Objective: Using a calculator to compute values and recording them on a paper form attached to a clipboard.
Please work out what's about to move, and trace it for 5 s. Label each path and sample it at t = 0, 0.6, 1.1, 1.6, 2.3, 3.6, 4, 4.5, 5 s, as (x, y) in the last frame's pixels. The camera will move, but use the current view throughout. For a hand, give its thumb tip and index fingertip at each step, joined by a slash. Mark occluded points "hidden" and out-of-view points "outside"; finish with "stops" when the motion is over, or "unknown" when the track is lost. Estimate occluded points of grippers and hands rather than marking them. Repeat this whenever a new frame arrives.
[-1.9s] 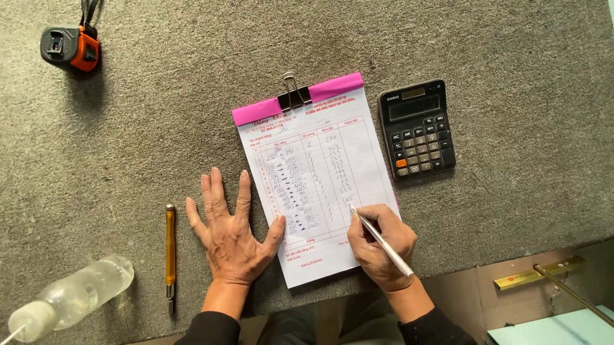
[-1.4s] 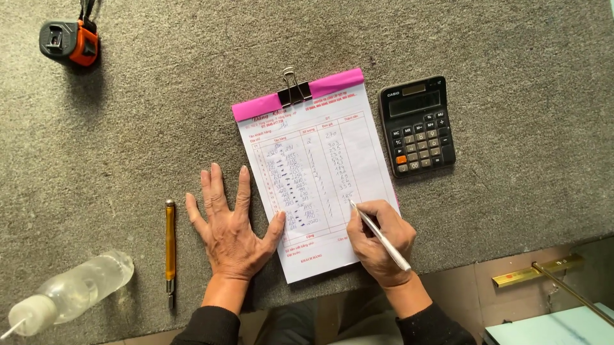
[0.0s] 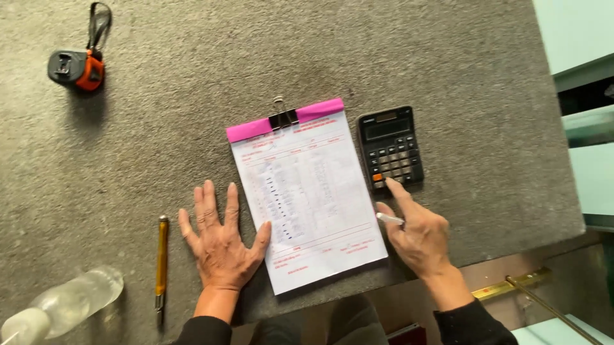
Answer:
white and silver pen: (390, 219) (401, 197) (409, 185) (402, 211) (400, 198) (414, 249) (376, 250) (360, 254) (359, 253)
right hand: (380, 209)/(390, 181) (390, 192)/(405, 164) (405, 176)/(417, 156) (396, 202)/(401, 177) (390, 190)/(397, 165) (406, 225)/(380, 219) (346, 232)/(345, 229) (336, 230)/(339, 228) (335, 228)/(339, 229)

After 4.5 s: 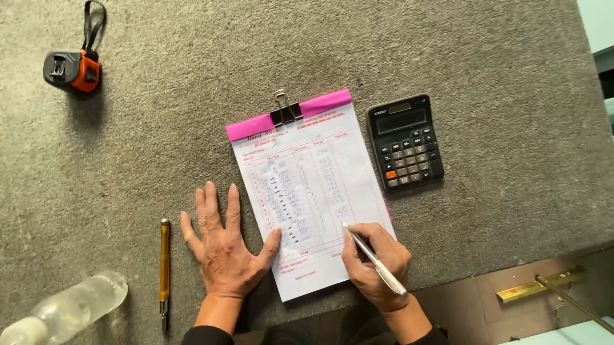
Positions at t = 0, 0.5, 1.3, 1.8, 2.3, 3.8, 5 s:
white and silver pen: (375, 261) (375, 259) (382, 260) (383, 262) (406, 259) (407, 220) (429, 188)
right hand: (348, 233)/(352, 232) (348, 232)/(352, 232) (356, 232)/(360, 230) (357, 233)/(361, 231) (378, 231)/(373, 232) (392, 211)/(407, 177) (421, 182)/(439, 153)

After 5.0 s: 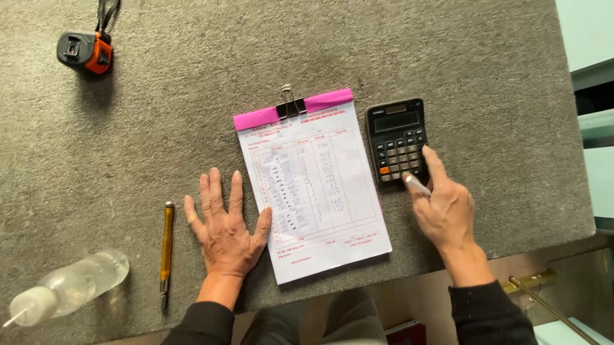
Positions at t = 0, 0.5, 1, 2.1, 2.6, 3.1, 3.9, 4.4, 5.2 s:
white and silver pen: (417, 186) (401, 207) (400, 207) (452, 227) (382, 240) (378, 242) (368, 253) (370, 252) (373, 257)
left hand: (268, 212)/(238, 176) (268, 213)/(235, 175) (267, 212)/(235, 175) (276, 221)/(235, 176) (276, 221)/(234, 175) (277, 221)/(236, 175) (282, 221)/(236, 175) stops
right hand: (410, 179)/(427, 154) (390, 201)/(405, 169) (389, 200)/(403, 169) (443, 204)/(435, 182) (358, 219)/(359, 212) (352, 220)/(355, 217) (342, 227)/(348, 225) (348, 227)/(352, 226) (346, 231)/(349, 231)

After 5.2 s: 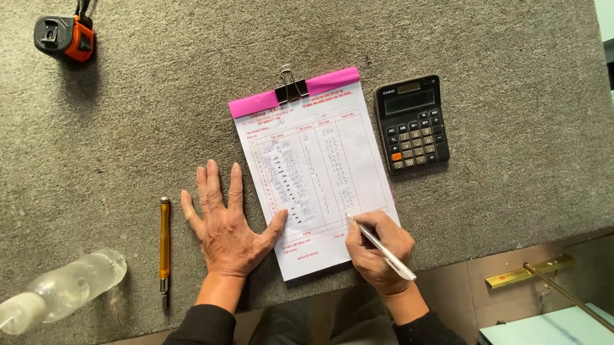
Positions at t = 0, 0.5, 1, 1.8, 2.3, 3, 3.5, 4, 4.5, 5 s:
white and silver pen: (383, 249) (419, 258) (433, 238) (411, 202) (399, 184) (428, 196) (422, 194) (419, 202) (433, 202) (430, 204)
left hand: (285, 213)/(234, 165) (284, 213)/(232, 166) (331, 246)/(286, 186) (350, 192)/(329, 158) (347, 180)/(325, 149) (343, 181)/(323, 149) (342, 180)/(321, 150) (344, 180)/(322, 149) (342, 181)/(323, 150) (345, 184)/(326, 155)
right hand: (353, 222)/(357, 222) (399, 227)/(387, 226) (430, 235)/(429, 211) (401, 193)/(410, 156) (393, 178)/(397, 140) (419, 188)/(431, 151) (411, 187)/(421, 151) (407, 193)/(418, 153) (421, 189)/(436, 154) (417, 193)/(428, 159)

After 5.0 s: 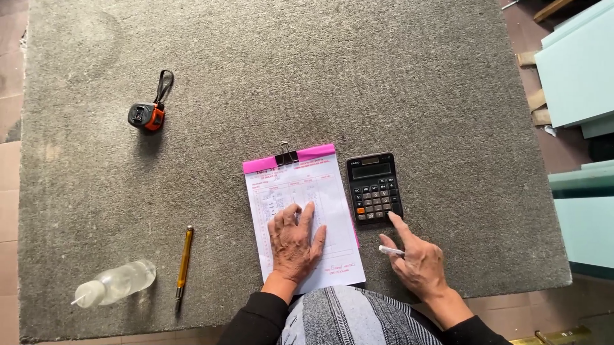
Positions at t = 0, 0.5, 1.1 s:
white and silver pen: (391, 251) (376, 248) (377, 237)
right hand: (382, 242)/(391, 215) (369, 240)/(377, 209) (370, 232)/(381, 201)

